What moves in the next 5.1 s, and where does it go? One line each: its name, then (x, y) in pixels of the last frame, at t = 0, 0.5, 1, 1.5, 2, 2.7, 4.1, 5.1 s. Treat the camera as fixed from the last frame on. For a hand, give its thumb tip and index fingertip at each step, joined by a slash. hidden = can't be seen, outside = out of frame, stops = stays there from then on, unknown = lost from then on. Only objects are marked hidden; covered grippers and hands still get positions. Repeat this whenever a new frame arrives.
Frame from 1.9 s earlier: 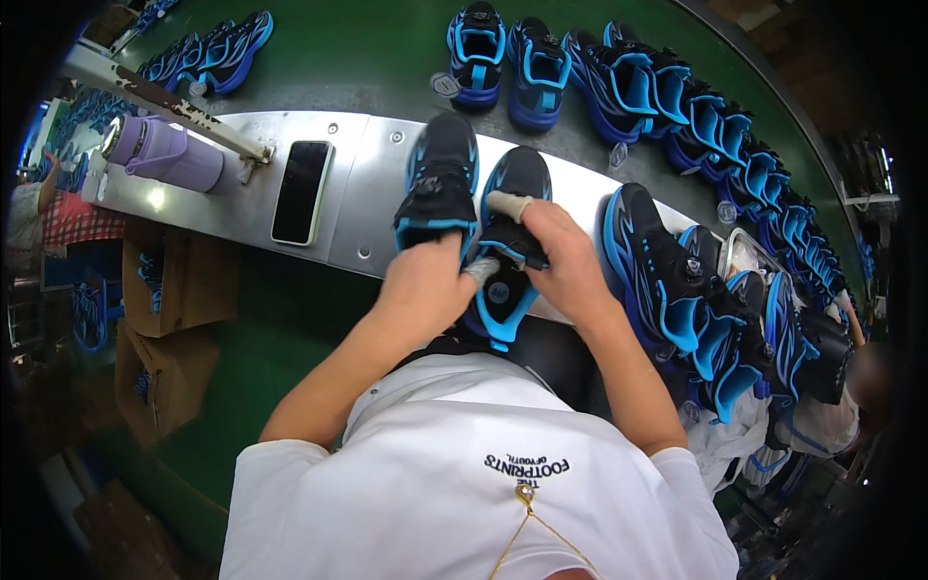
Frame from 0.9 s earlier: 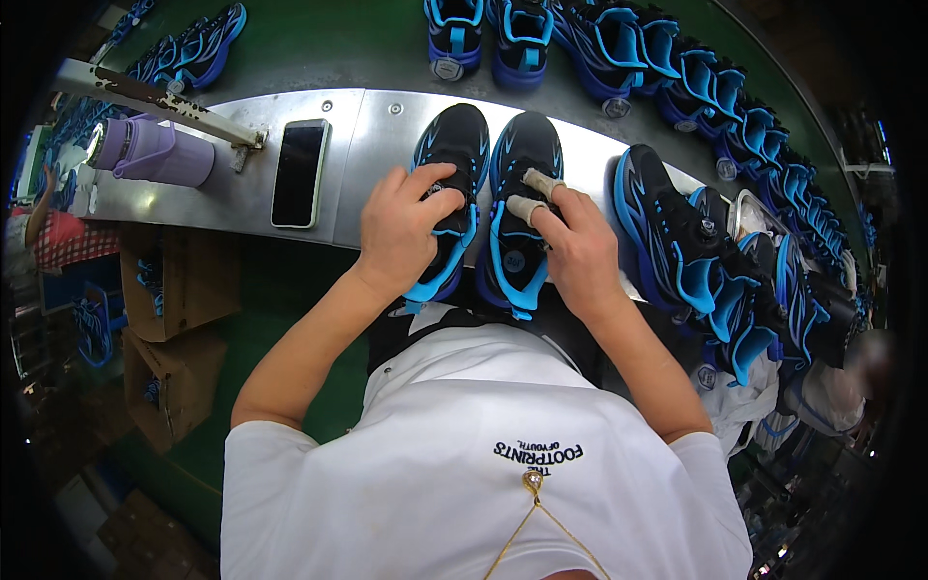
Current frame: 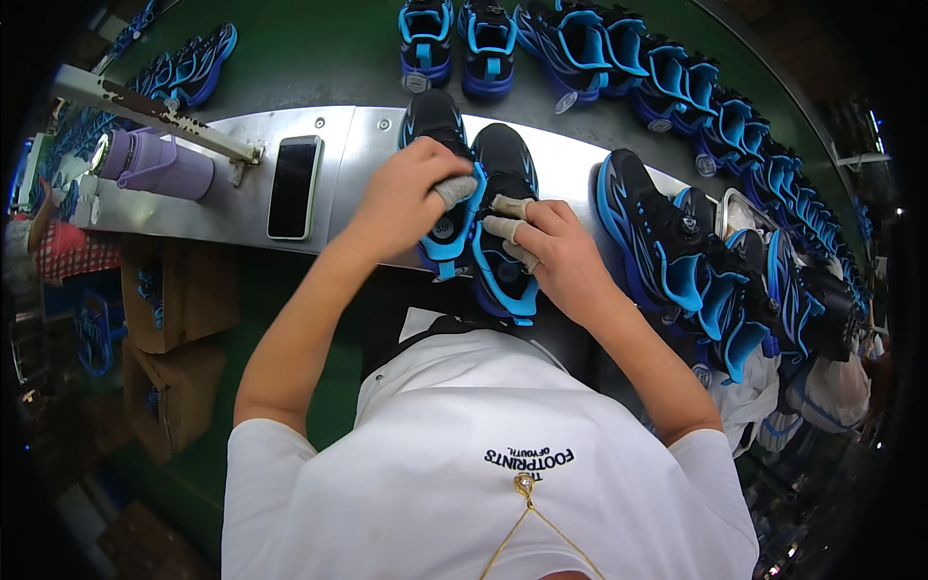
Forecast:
black and blue sneaker: (505, 217) (508, 221) (507, 220) (509, 227) (508, 225) (515, 247) (508, 229) (510, 226)
left hand: (453, 179)/(459, 162) (441, 178)/(449, 153) (429, 187)/(450, 144) (442, 189)/(460, 165) (511, 309)/(527, 303) (496, 223)/(518, 187) (463, 208)/(468, 191) (507, 270)/(523, 269)
right hand: (512, 247)/(492, 226) (520, 251)/(498, 214) (510, 246)/(492, 196) (515, 256)/(500, 200) (512, 264)/(493, 209) (535, 233)/(514, 152) (516, 251)/(503, 195) (517, 247)/(497, 203)

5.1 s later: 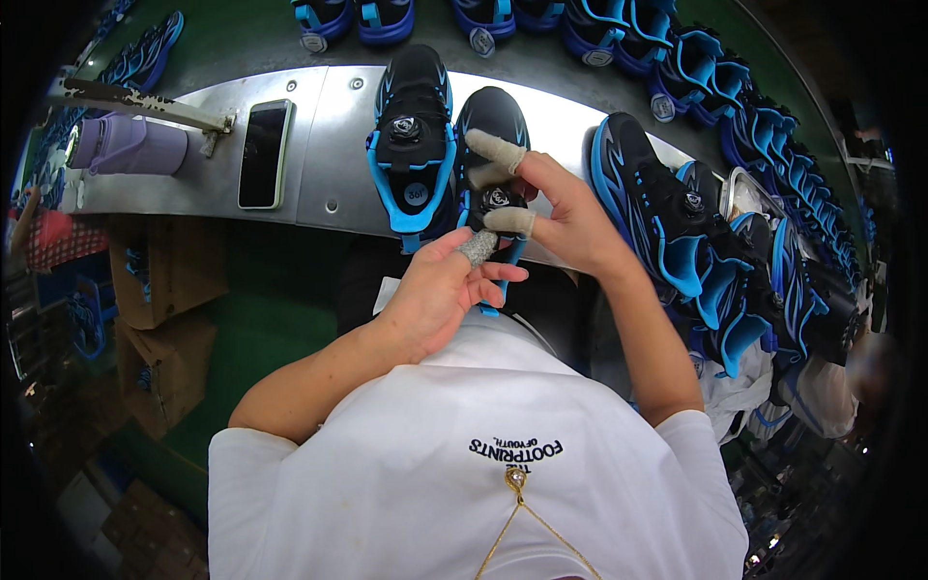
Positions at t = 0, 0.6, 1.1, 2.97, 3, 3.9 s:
black and blue sneaker: (412, 141) (412, 141) (414, 133) (418, 118) (419, 113) outside
black and blue sneaker: (490, 191) (496, 187) (486, 184) (495, 139) (496, 131) outside
black and blue sneaker: (484, 14) (484, 14) (484, 14) outside outside outside
black and blue sneaker: (538, 12) (538, 12) (538, 12) outside outside outside
left hand: (485, 239)/(505, 237) (494, 235)/(515, 232) (426, 150)/(433, 116) (500, 257)/(490, 243) (500, 253)/(487, 240) (347, 4)/outside
right hand: (496, 215)/(473, 166) (502, 215)/(478, 167) (488, 99)/(482, 66) (452, 27)/outside (451, 25)/outside (578, 159)/(592, 114)

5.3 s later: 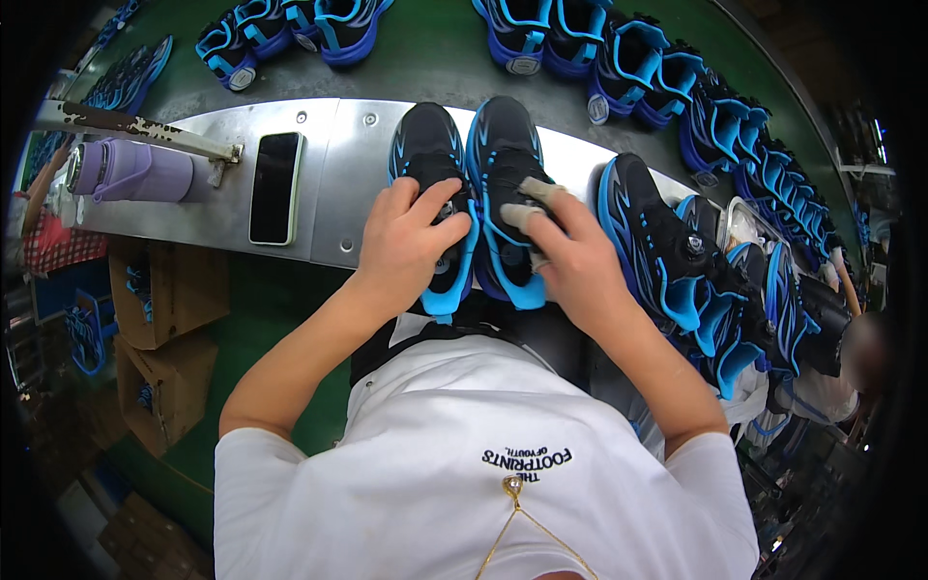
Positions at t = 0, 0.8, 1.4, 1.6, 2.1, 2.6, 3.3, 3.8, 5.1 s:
black and blue sneaker: (434, 206) (436, 214) (440, 216) (443, 215) (440, 215) (444, 215) (441, 212) (448, 218) (450, 212)
black and blue sneaker: (508, 200) (514, 210) (518, 215) (518, 209) (519, 215) (527, 214) stops
left hand: (436, 234)/(458, 223) (430, 243)/(466, 201) (441, 222)/(455, 188) (445, 230)/(459, 190) (446, 228)/(462, 181) (451, 236)/(461, 187) (539, 285)/(541, 269) (435, 237)/(459, 198) (529, 268)/(544, 251)
right hand: (542, 254)/(515, 218) (505, 277)/(502, 238) (543, 219)/(524, 179) (523, 216)/(502, 182) (520, 244)/(509, 193) (533, 231)/(522, 173) (534, 239)/(522, 179) (534, 237)/(521, 181) (535, 241)/(520, 194)

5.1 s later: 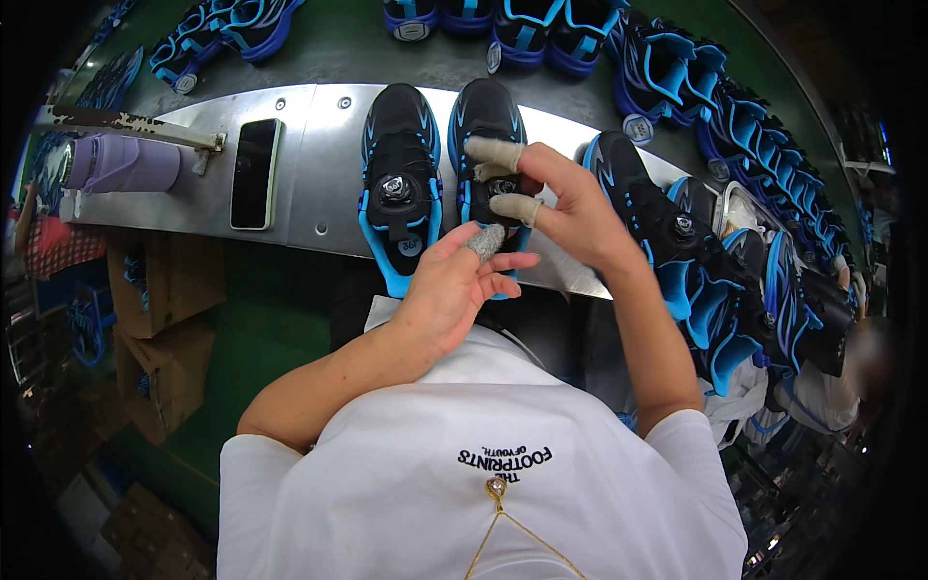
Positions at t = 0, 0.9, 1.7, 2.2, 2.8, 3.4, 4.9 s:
black and blue sneaker: (400, 186) (410, 193) (399, 190) (401, 193) (399, 193) (399, 199) (225, 25)
black and blue sneaker: (487, 181) (490, 190) (482, 187) (479, 188) (479, 188) (479, 188) (303, 9)
black and blue sneaker: (410, 14) (410, 14) (410, 14) (410, 14) (410, 14) (410, 14) outside
black and blue sneaker: (465, 14) (465, 14) (465, 14) (465, 14) (465, 14) (465, 14) outside
left hand: (489, 242)/(509, 225) (415, 216)/(423, 171) (415, 221)/(412, 185) (418, 217)/(423, 193) (400, 207)/(393, 184) (381, 226)/(381, 210) (292, 44)/(275, 29)
right hand: (491, 213)/(474, 164) (514, 132)/(498, 110) (473, 119)/(463, 103) (438, 128)/(420, 104) (419, 229)/(408, 160) (424, 218)/(395, 174) outside

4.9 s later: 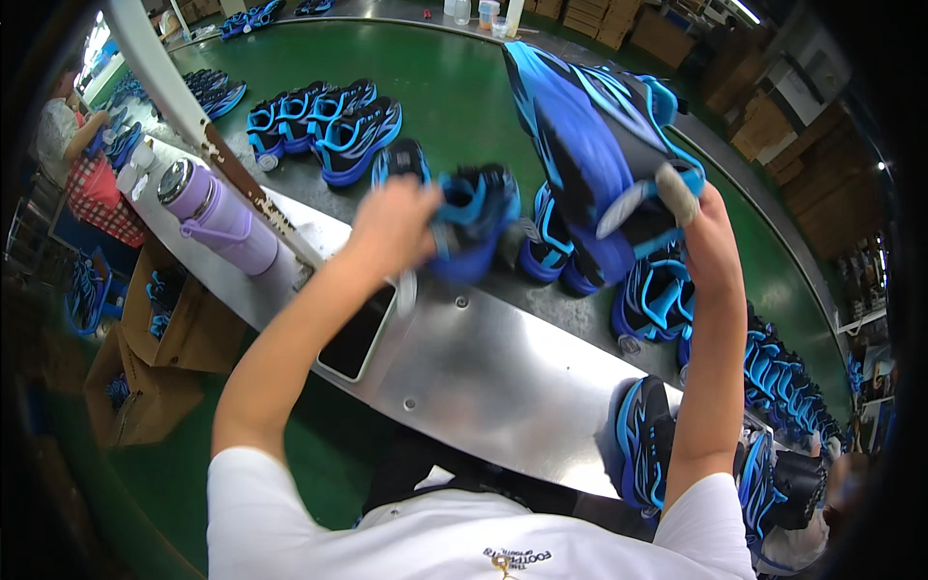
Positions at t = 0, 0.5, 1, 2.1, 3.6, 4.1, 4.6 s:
black and blue sneaker: (402, 186) (434, 252) stops
black and blue sneaker: (473, 220) (530, 326) stops
black and blue sneaker: (583, 167) (500, 395) (506, 412) (509, 419) (517, 429) (522, 432) (525, 435)
black and blue sneaker: (645, 138) (564, 397) (559, 417) (561, 434) (565, 449) (566, 452) (574, 463)
left hand: (445, 238)/(434, 213) (490, 426)/(489, 373) (484, 412)/(525, 387) (503, 456)/(535, 420) (514, 436)/(539, 407) (517, 447)/(540, 416) (517, 446)/(544, 417)
right hand: (651, 184)/(640, 183) (523, 489)/(524, 464) (581, 421)/(582, 379) (533, 479)/(555, 435) (563, 468)/(562, 430) (569, 472)/(567, 432) (568, 481)/(575, 445)

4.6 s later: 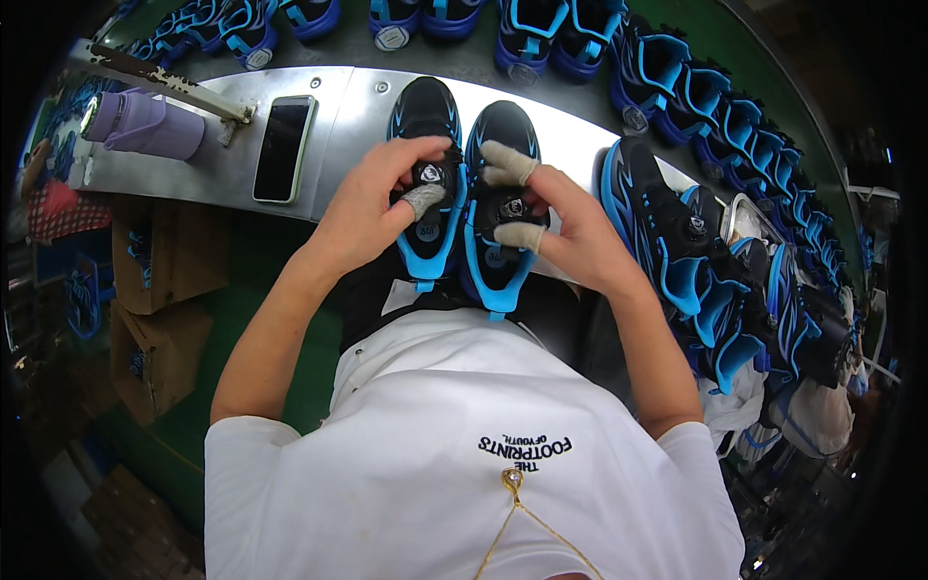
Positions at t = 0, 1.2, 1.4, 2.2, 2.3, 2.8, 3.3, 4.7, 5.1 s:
black and blue sneaker: (426, 178) (432, 180) (432, 180) (432, 180) (432, 180) (439, 186) (441, 191) (454, 186) (471, 193)
black and blue sneaker: (502, 207) (513, 207) (515, 208) (515, 206) (518, 203) (521, 219) (521, 219) (542, 217) (546, 227)
left hand: (427, 199)/(446, 154) (520, 260)/(537, 250) (519, 262)/(536, 250) (529, 258)/(545, 257) (536, 279)/(544, 285) (438, 200)/(451, 147) (453, 209)/(457, 152) (478, 317)/(544, 265) (512, 323)/(543, 283)
right hand: (500, 233)/(491, 179) (523, 232)/(507, 170) (522, 238)/(503, 190) (515, 239)/(509, 193) (517, 232)/(518, 181) (470, 103)/(466, 76) (448, 107)/(442, 78) (444, 37)/(479, 16) (464, 55)/(492, 32)

